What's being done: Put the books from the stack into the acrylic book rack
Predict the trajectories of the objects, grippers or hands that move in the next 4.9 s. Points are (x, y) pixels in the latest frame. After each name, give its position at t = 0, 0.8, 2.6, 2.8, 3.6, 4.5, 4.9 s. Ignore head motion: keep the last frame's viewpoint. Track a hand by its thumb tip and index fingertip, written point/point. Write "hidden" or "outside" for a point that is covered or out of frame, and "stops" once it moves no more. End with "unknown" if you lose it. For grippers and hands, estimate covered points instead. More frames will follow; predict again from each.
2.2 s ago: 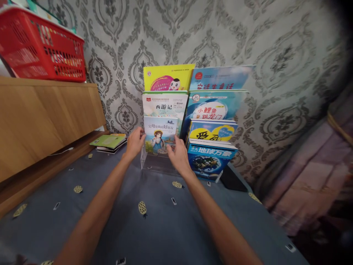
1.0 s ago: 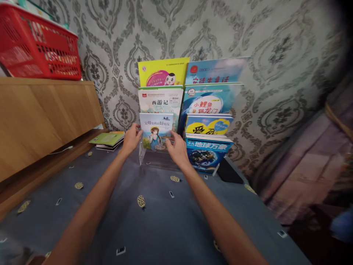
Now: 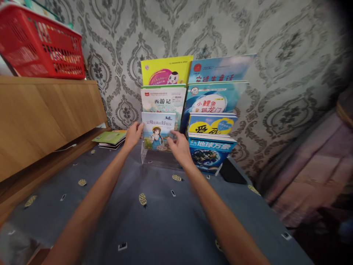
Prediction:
green-backed paperback with guitar-playing boy on cover: (110, 137) (110, 137) (107, 165) (111, 173) (137, 192) (192, 221) (192, 221)
left hand: (142, 123)/(142, 130) (130, 139)/(131, 142) (119, 181)/(117, 180) (120, 173)/(117, 172) (126, 180)/(127, 169) (160, 185)/(162, 180) (160, 183)/(161, 177)
right hand: (168, 138)/(168, 132) (168, 136)/(166, 135) (158, 136)/(156, 135) (160, 137)/(156, 136) (143, 212)/(141, 211) (161, 219)/(156, 205) (160, 219)/(157, 192)

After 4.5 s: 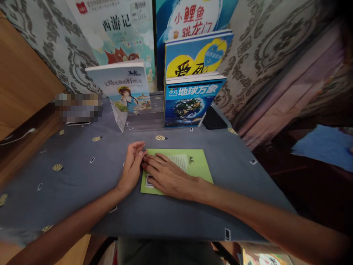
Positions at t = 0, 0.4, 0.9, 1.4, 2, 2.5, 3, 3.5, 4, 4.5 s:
green-backed paperback with guitar-playing boy on cover: (175, 171) (175, 171) (175, 171) (175, 171) (175, 171) (175, 171) (175, 171) (174, 196) (175, 219) (193, 182)
left hand: (140, 150)/(142, 145) (140, 148)/(141, 142) (153, 160)/(151, 147) (156, 163)/(156, 153) (207, 199)/(216, 184) (195, 210)/(208, 197) (168, 181)/(173, 157) (173, 244)/(180, 186) (166, 243)/(178, 217) (149, 174)/(152, 179)
right hand: (147, 179)/(141, 168) (146, 179)/(141, 156) (154, 172)/(150, 158) (204, 166)/(195, 152) (208, 164)/(196, 153) (205, 169)/(196, 154) (204, 169)/(196, 154) (212, 213)/(205, 184) (223, 233)/(210, 218) (187, 200)/(175, 192)

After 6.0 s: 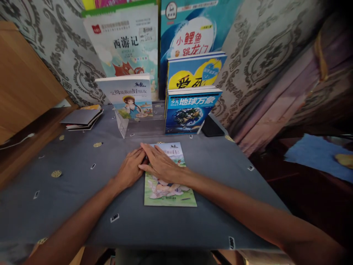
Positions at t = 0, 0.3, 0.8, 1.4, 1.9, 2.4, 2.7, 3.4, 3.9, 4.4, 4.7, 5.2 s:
left hand: (146, 159)/(152, 153) (147, 159)/(150, 154) (148, 159)/(150, 154) (172, 156)/(176, 150) (180, 167)/(188, 163) (184, 198)/(198, 197) (184, 208)/(200, 208) (175, 192)/(185, 178) (158, 163)/(158, 149) stops
right hand: (138, 166)/(138, 144) (151, 165)/(150, 144) (183, 143)/(177, 137) (184, 140)/(178, 137) (185, 141)/(177, 139) (185, 142)/(177, 140) (184, 142)/(176, 141) (184, 144)/(175, 143) (169, 171)/(162, 166) (172, 163)/(164, 160) (178, 156)/(171, 153) (181, 154)/(174, 153)

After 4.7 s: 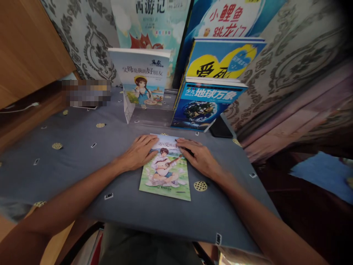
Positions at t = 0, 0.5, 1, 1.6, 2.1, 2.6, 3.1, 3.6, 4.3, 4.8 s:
green-backed paperback with guitar-playing boy on cover: (165, 165) (165, 165) (165, 165) (165, 165) (154, 166) (155, 162) (157, 163) (155, 162) (154, 160) (156, 158)
left hand: (158, 152)/(160, 141) (158, 151)/(160, 141) (157, 151)/(160, 141) (156, 152)/(157, 140) (157, 142)/(161, 135) (180, 173)/(174, 164) (179, 165)/(174, 164) (178, 174)/(175, 162) (145, 191)/(159, 173) (154, 186)/(161, 180)
right hand: (182, 149)/(174, 146) (185, 147)/(178, 146) (186, 146)/(179, 141) (185, 147)/(178, 140) (188, 145)/(179, 144) (192, 141)/(185, 148) (206, 136)/(193, 134) (184, 158)/(183, 160) (178, 144)/(173, 144) (175, 142)/(171, 140)

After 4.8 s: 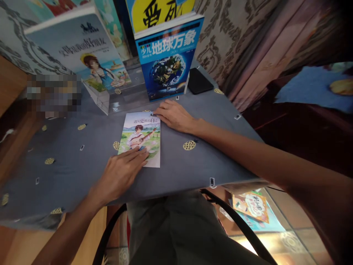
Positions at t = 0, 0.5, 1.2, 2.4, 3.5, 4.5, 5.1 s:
green-backed paperback with guitar-playing boy on cover: (141, 138) (140, 138) (143, 143) (102, 105) (70, 52) (88, 57) (89, 56)
left hand: (143, 162)/(151, 154) (142, 165)/(150, 159) (130, 131)/(131, 121) (76, 95)/(88, 90) (45, 53)/(49, 60) (69, 67)/(78, 70) (65, 58)/(78, 71)
right hand: (156, 116)/(153, 116) (152, 175)/(151, 170) (151, 137)/(150, 122) (123, 99)/(125, 100) (105, 45)/(104, 52) (114, 60)/(109, 41) (117, 57)/(107, 34)

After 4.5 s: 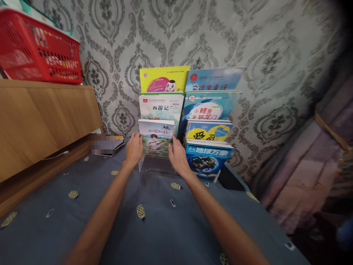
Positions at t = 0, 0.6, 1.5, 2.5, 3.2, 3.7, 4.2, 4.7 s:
right hand: (169, 143)/(169, 133) (171, 142)/(169, 130) (171, 142)/(169, 132) (171, 143)/(170, 131) (169, 144)/(175, 125) stops

